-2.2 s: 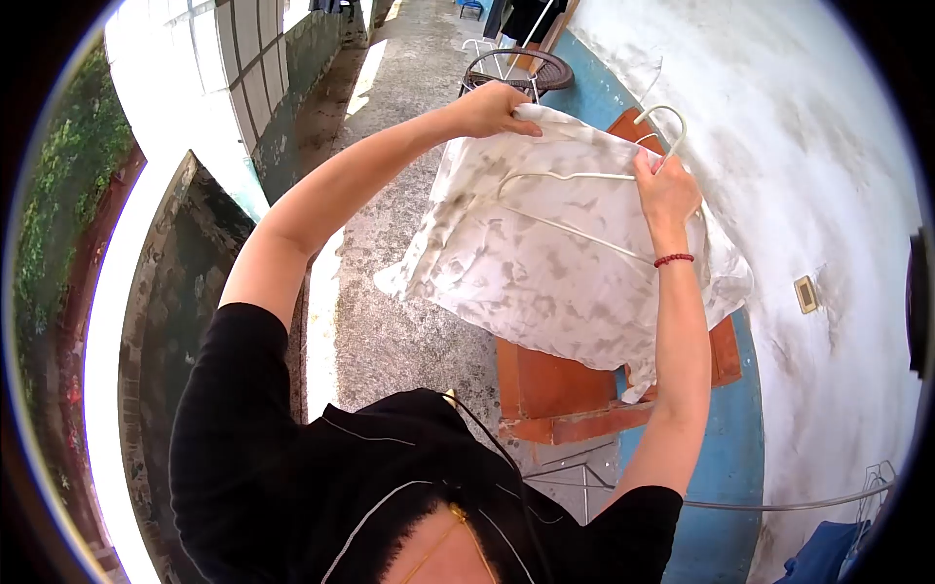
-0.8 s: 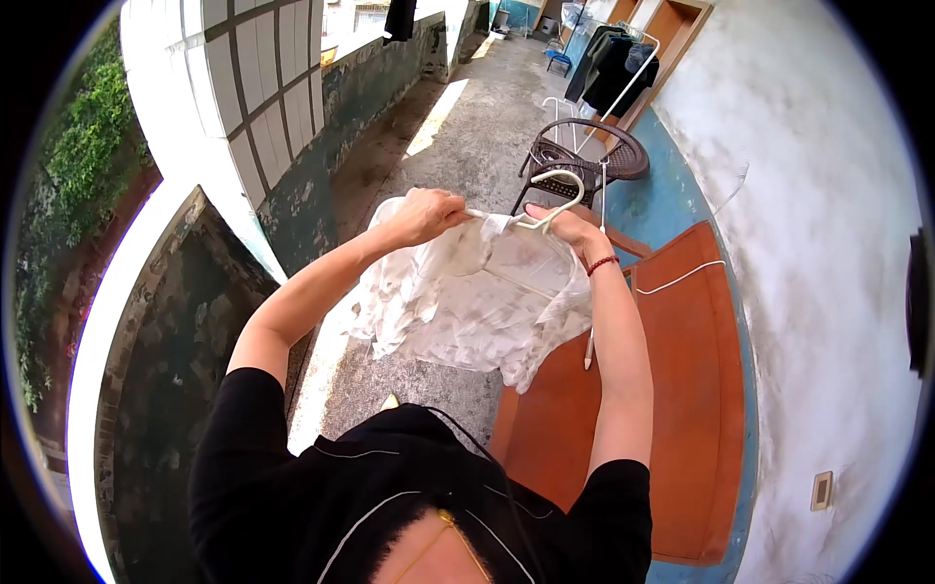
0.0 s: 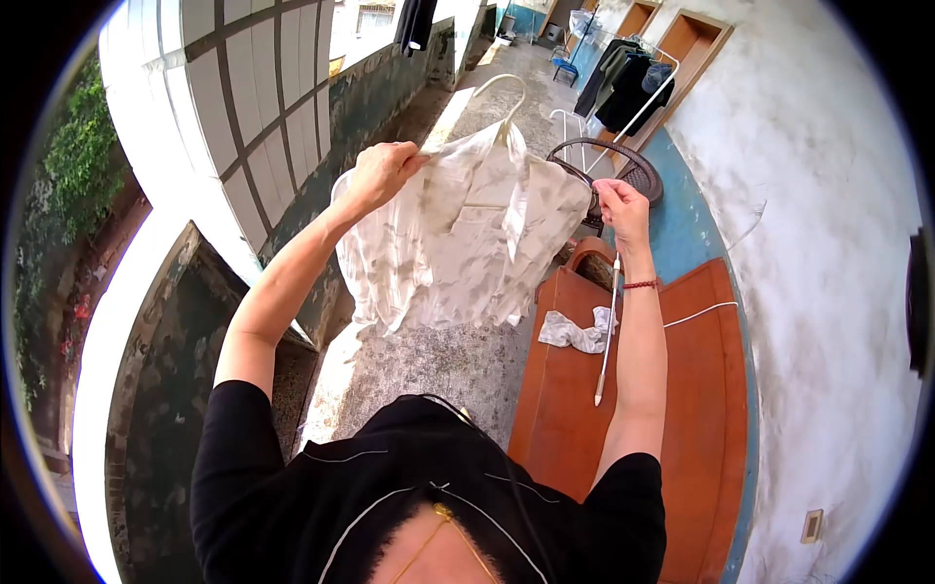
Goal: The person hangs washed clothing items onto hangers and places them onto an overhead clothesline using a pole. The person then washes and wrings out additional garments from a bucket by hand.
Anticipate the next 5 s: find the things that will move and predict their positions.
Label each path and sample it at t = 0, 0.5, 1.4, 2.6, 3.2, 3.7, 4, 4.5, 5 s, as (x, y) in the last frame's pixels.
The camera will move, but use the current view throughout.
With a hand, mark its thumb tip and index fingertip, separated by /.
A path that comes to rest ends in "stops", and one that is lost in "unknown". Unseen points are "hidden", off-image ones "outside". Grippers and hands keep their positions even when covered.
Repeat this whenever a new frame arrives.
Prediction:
white patterned shirt: (456, 234) (477, 175) (513, 173) (479, 142) (525, 175) (535, 183) (548, 185) (550, 137) (547, 96)
cream plastic hanger: (505, 128) (497, 61) (476, 93) (482, 20) (513, 95) (555, 104) (568, 113) (628, 75) (643, 39)
left hand: (422, 160)/(409, 162) (433, 94)/(414, 103) (425, 107)/(411, 111) (440, 50)/(421, 60) (469, 119)/(454, 126) (503, 129)/(487, 134) (522, 129)/(513, 117) (440, 170)/(435, 166) (413, 130)/(413, 132)
right hand: (595, 189)/(588, 188) (549, 195)/(551, 188) (616, 120)/(612, 126) (529, 186)/(524, 185) (577, 122)/(573, 120) (569, 98)/(564, 95) (584, 75)/(595, 96) (647, 33)/(654, 45) outside/(663, 3)

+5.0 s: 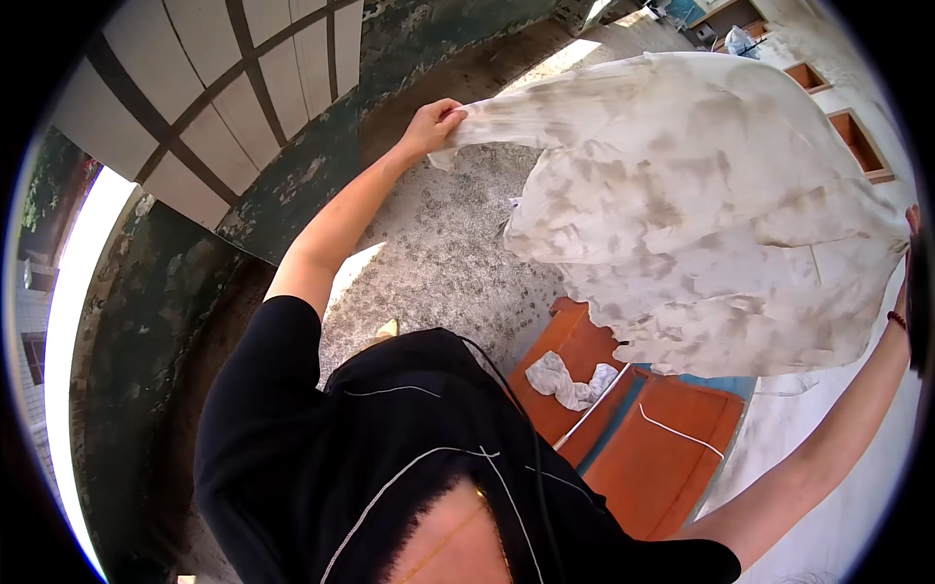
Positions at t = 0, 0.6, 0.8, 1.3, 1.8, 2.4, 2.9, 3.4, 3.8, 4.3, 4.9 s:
white patterned shirt: (709, 219) (729, 194) (725, 215) (695, 229) (698, 209) (680, 200) (626, 223) (613, 224) (594, 247) (619, 219) (628, 184)
cream plastic hanger: (884, 237) (892, 215) (878, 214) (828, 205) (832, 201) (780, 145) (707, 154) (686, 143) (671, 139) (654, 136) (646, 118)
metal clothes pole: (595, 404) (595, 404) (595, 404) (595, 404) (595, 404) (595, 404) (595, 404) (595, 404) (595, 404) (595, 404) (652, 340)
left hand: (465, 114)/(465, 114) (538, 197)/(535, 179) (509, 173)/(519, 153) (475, 118)/(471, 113) (448, 101)/(446, 107) (712, 226)/(712, 176) (690, 154)/(685, 155) (669, 145)/(666, 145) (664, 185)/(665, 184) (677, 113)/(662, 124) (664, 96)/(658, 102)

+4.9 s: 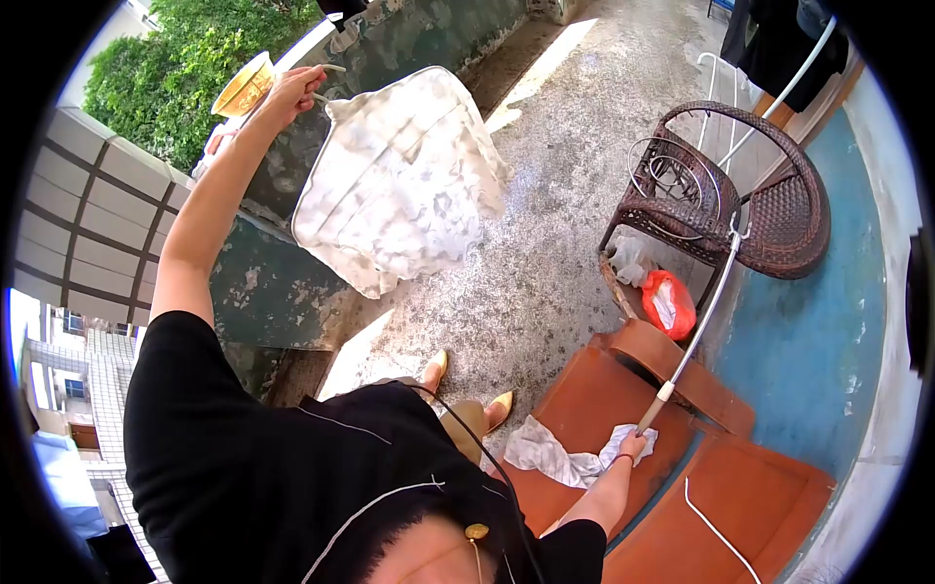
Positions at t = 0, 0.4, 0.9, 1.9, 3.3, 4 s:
white patterned shirt: (402, 182) (396, 129) (376, 68) outside outside outside
cream plastic hanger: (327, 105) (369, 50) outside outside outside outside
metal clothes pole: (669, 387) (577, 288) (478, 130) outside outside outside
left hand: (320, 65)/(321, 78) (371, 21)/(371, 28) outside outside (536, 7)/(542, 20) outside
right hand: (633, 429)/(639, 432) (537, 367)/(541, 374) (440, 288)/(454, 297) (518, 71)/(529, 74) outside outside

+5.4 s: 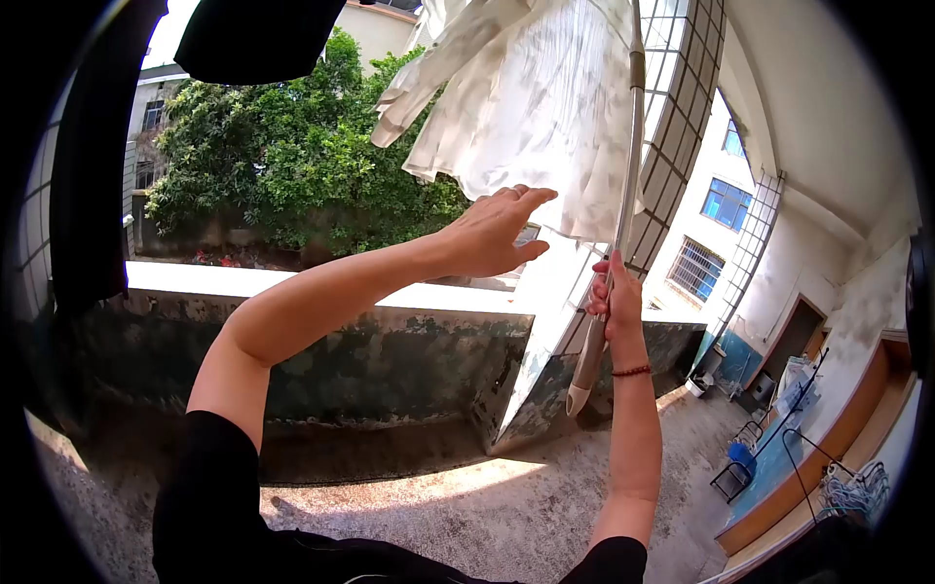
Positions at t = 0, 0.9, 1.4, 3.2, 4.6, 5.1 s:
white patterned shirt: (533, 109) (547, 101) (599, 97) hidden hidden hidden
metal clothes pole: (631, 175) (628, 148) (622, 122) (378, 498) hidden hidden
left hand: (539, 248)/(551, 196) (362, 353)/(365, 340) (376, 369)/(380, 359) outside outside outside
right hand: (617, 252)/(600, 272) (627, 162)/(617, 184) (621, 127)/(613, 147) (389, 432)/(390, 436) unknown

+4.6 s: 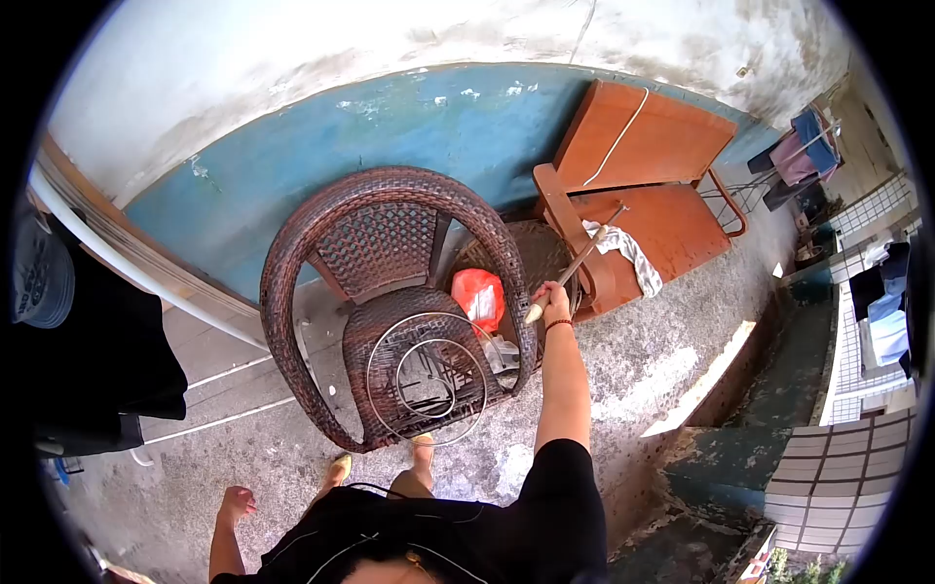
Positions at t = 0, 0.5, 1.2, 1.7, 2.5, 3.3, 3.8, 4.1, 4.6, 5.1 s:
left hand: (249, 494)/(253, 500) (250, 513)/(251, 512) outside outside outside unknown
right hand: (546, 281)/(546, 286) (559, 294)/(543, 309) (375, 474)/(375, 473) (218, 477)/(220, 476) (121, 513)/(122, 515) unknown

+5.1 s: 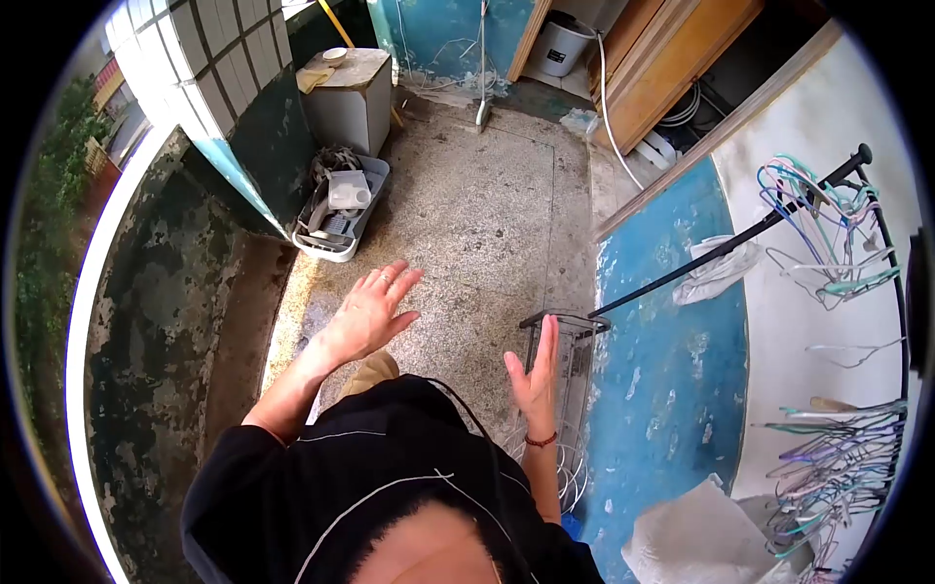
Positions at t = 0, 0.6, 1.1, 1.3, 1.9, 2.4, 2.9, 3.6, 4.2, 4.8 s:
left hand: (414, 314)/(418, 271) (548, 71)/(554, 58) (600, 38)/(601, 30) (594, 36)/(596, 29) (603, 21)/(604, 16) (581, 16)/(579, 12) (574, 17)/(571, 14) (568, 28)/(562, 28) (566, 29)/(560, 29) (567, 19)/(559, 18)
right hand: (509, 353)/(552, 320) (573, 93)/(594, 89) (604, 48)/(614, 44) (597, 36)/(604, 32) (597, 24)/(601, 19) (580, 21)/(584, 22) (572, 21)/(575, 22) (570, 11)/(570, 15) outside (576, 19)/(577, 19)

